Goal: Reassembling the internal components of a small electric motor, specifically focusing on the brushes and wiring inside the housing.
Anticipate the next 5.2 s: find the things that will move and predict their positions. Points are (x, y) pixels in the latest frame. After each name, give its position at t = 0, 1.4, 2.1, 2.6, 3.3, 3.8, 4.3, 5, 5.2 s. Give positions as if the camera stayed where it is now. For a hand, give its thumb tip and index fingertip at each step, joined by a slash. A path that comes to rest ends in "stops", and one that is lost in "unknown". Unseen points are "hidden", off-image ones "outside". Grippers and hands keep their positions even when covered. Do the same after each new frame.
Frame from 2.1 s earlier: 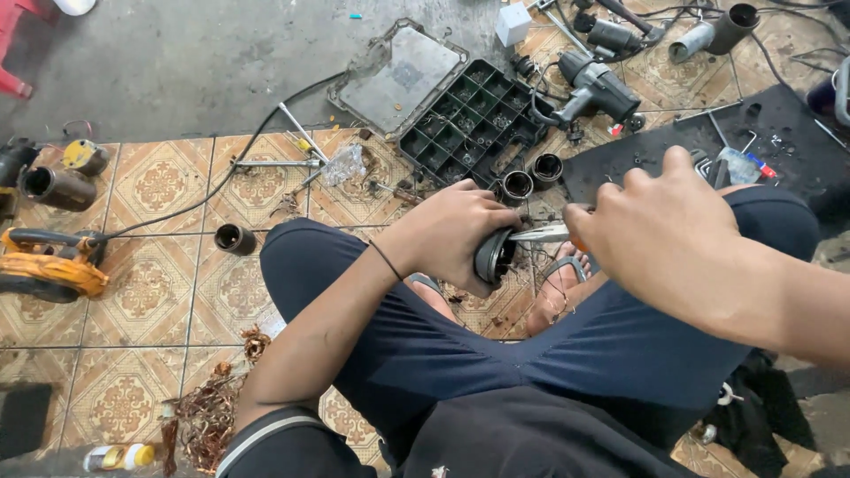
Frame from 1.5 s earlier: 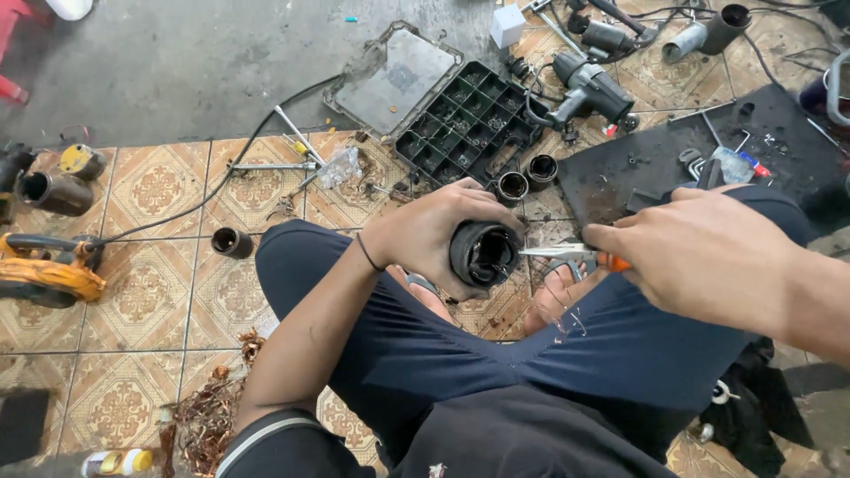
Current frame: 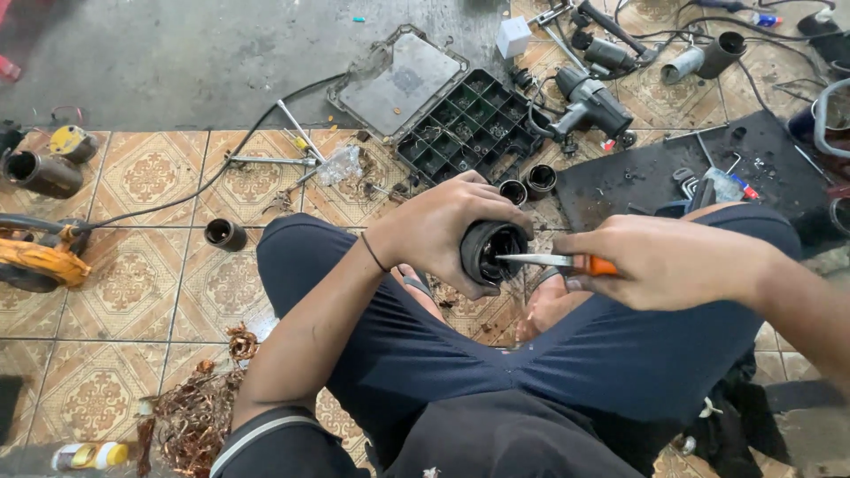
black cylindrical motor housing: (491, 250) (491, 227) (491, 225) (493, 215) (494, 221) (490, 213) (458, 178) (424, 146) (430, 144)
orange-handled needle-nose pliers: (578, 263) (575, 229) (548, 228) (564, 210) (531, 214) (577, 201) (626, 188) (488, 210) (479, 202)
left hand: (484, 294)/(528, 233) (502, 261)/(527, 198) (516, 261)/(524, 194) (519, 243)/(520, 177) (517, 252)/(525, 187) (508, 239)/(515, 173) (489, 219)/(484, 132) (380, 103)/(448, 112) (385, 104)/(446, 113)
right hand: (600, 288)/(567, 262) (619, 249)/(627, 244) (584, 250)/(589, 255) (601, 230)/(606, 225) (573, 233)/(592, 250) (564, 248)/(573, 243) (633, 217)/(652, 210) (480, 235)/(504, 256) (471, 222)/(495, 246)

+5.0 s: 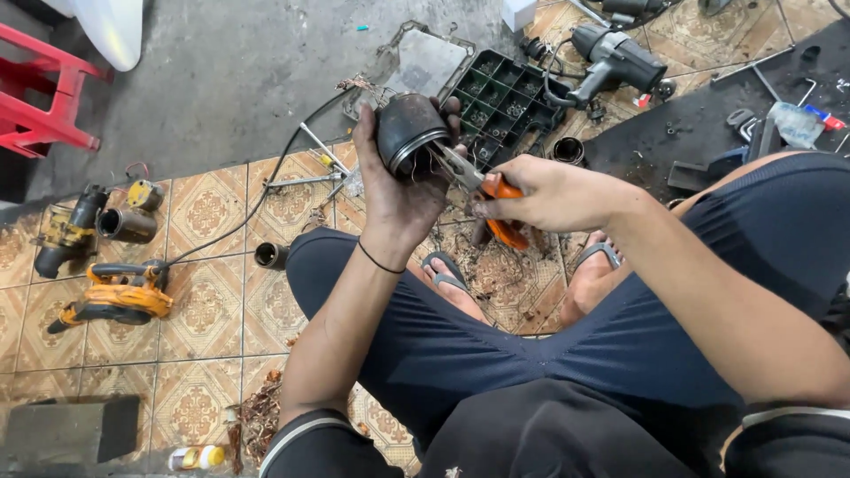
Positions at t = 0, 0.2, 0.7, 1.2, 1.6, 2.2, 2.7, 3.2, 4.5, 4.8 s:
black cylindrical motor housing: (412, 134) (417, 131) (425, 138) (420, 134) (432, 133) (439, 132) (429, 127) (386, 124) (431, 127) (434, 127)
orange-handled needle-nose pliers: (486, 187) (474, 181) (480, 171) (475, 181) (466, 191) (462, 176) (464, 181) (453, 221) (479, 216) (479, 222)
left hand: (357, 102)/(431, 95) (362, 102)/(430, 96) (388, 102)/(426, 103) (388, 103)/(418, 97) (406, 107)/(430, 101) (380, 112)/(413, 109) (376, 115)/(407, 110) (374, 102)/(402, 98) (399, 107)/(430, 90) (405, 108)/(435, 94)
right hand: (483, 213)/(510, 231) (471, 202)/(498, 222) (469, 188)/(483, 206) (466, 202)/(478, 227) (452, 206)/(459, 226) (452, 185)/(456, 204) (452, 192)/(457, 207) (443, 232)/(465, 248) (468, 233)/(474, 242) (464, 233)/(467, 247)

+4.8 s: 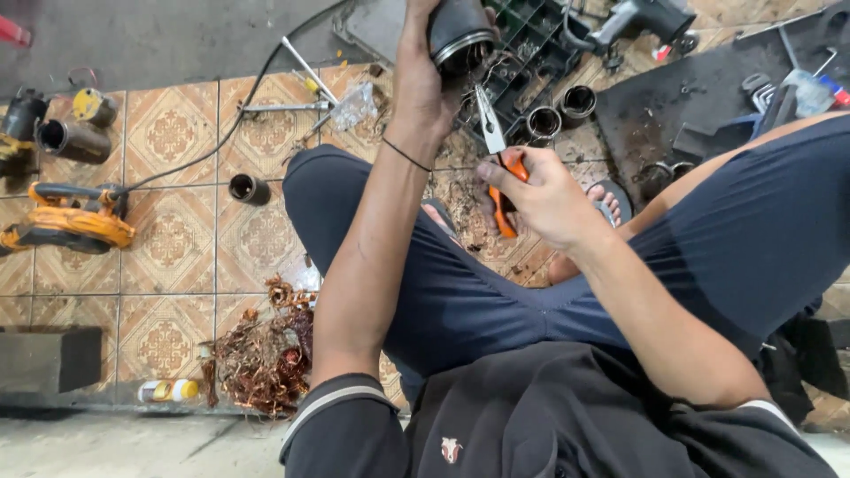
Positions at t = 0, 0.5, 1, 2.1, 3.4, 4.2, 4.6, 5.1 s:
black cylindrical motor housing: (460, 33) (468, 21) (518, 57) (526, 55) (454, 21) (473, 40) (489, 32) (479, 15)
orange-handled needle-nose pliers: (501, 157) (508, 134) (593, 161) (566, 130) (519, 175) (546, 132) (544, 124) (536, 141)
left hand: outside outside (499, 25)/(540, 21) (512, 31)/(539, 27) outside outside (469, 2)/outside outside
right hand: (482, 168)/(484, 184) (490, 142)/(493, 160) (583, 190)/(572, 178) (561, 149)/(560, 159) (504, 192)/(508, 201) (541, 162)/(553, 150) (543, 153)/(551, 142) (522, 161)/(523, 165)

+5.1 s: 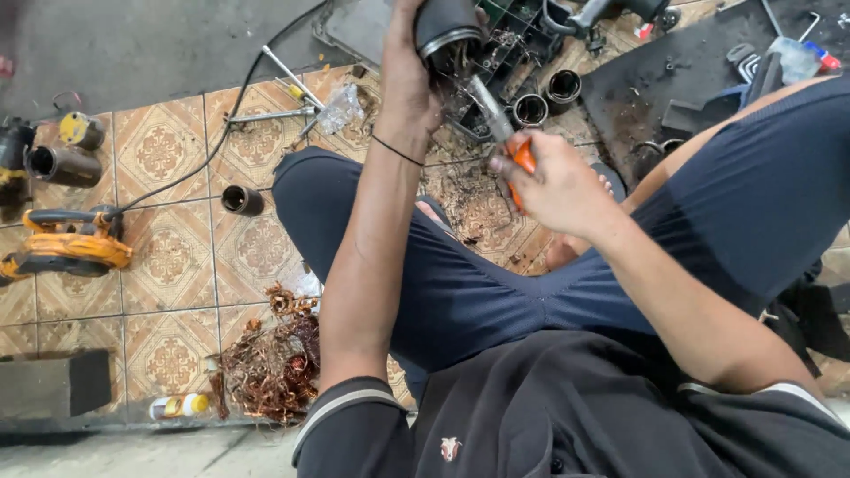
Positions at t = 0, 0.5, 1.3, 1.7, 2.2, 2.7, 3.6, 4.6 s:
black cylindrical motor housing: (446, 27) (388, 31) (426, 43) (365, 26) (319, 6) (323, 6) (358, 18) (314, 18)
orange-handled needle-nose pliers: (511, 143) (543, 152) (494, 177) (536, 166) (523, 133) (466, 120) (540, 152) (499, 184)
left hand: outside outside (392, 9)/(433, 3) (309, 2)/outside outside outside outside (240, 1)/outside
right hand: (499, 164)/(501, 167) (534, 179)/(534, 168) (515, 193)/(476, 157) (556, 175)/(528, 157) (534, 161)/(505, 125) (477, 139)/(458, 94) (551, 182)/(523, 145) (509, 201)/(492, 186)

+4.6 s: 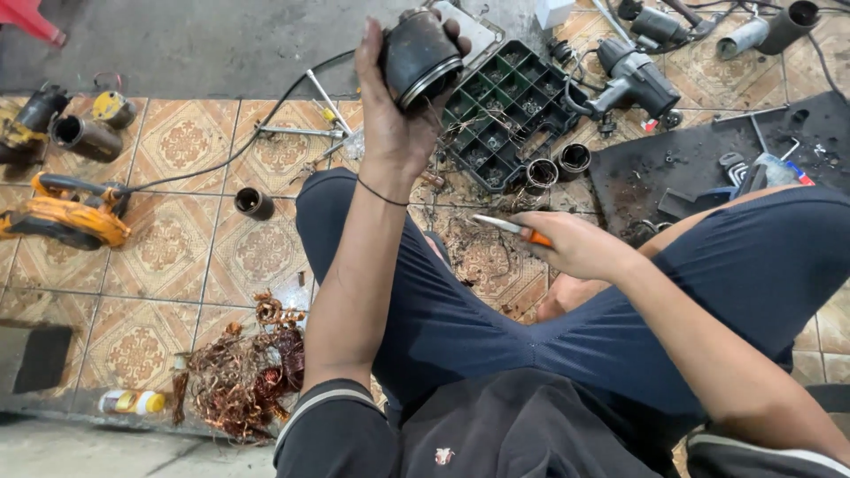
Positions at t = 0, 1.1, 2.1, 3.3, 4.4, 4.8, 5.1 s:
black cylindrical motor housing: (420, 61) (455, 93) (479, 96) (543, 170) (504, 154) (523, 190) (524, 189)
orange-handled needle-nose pliers: (529, 234) (520, 154) (536, 159) (565, 211) (630, 242) (608, 178) (592, 176)
left hand: (368, 37)/(430, 14) (406, 48)/(496, 49) (459, 78)/(509, 47) (570, 183)/(573, 138) (526, 185)/(548, 121) (524, 218)/(566, 152) (517, 228)/(554, 156)
right hand: (535, 251)/(522, 234) (537, 178)/(501, 134) (520, 186)/(523, 176) (566, 242)/(583, 239) (634, 274)/(627, 267) (641, 223)/(624, 166) (645, 203)/(633, 153)

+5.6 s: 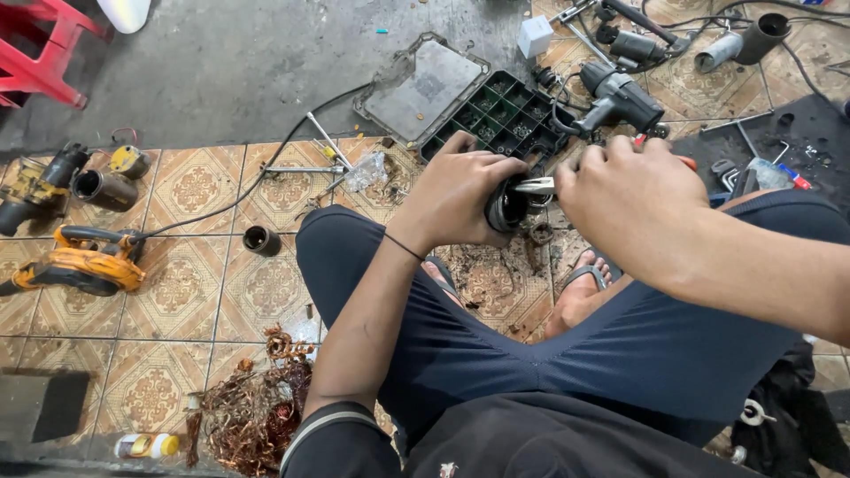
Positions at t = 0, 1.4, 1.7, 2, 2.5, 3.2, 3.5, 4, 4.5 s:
black cylindrical motor housing: (505, 203) (496, 197) (496, 189) (499, 197) (503, 195) (488, 179) (499, 198) (517, 215) (478, 192)
orange-handled needle-nose pliers: (555, 186) (560, 190) (544, 187) (528, 189) (527, 198) (598, 190) (566, 186) (562, 203) (558, 219)
left hand: (504, 239)/(527, 169) (506, 229)/(517, 164) (505, 226)/(517, 155) (515, 237)/(522, 166) (515, 226)/(527, 161) (517, 208)/(515, 141) (532, 248)/(529, 161) (529, 266)/(537, 183) (510, 245)/(505, 150)
right hand: (608, 204)/(597, 171) (593, 187)/(599, 194) (572, 193)/(575, 190) (561, 192)/(560, 177) (566, 211)/(572, 204) (622, 211)/(611, 212) (573, 211)/(543, 183) (557, 224)/(536, 205) (539, 237)/(528, 215)

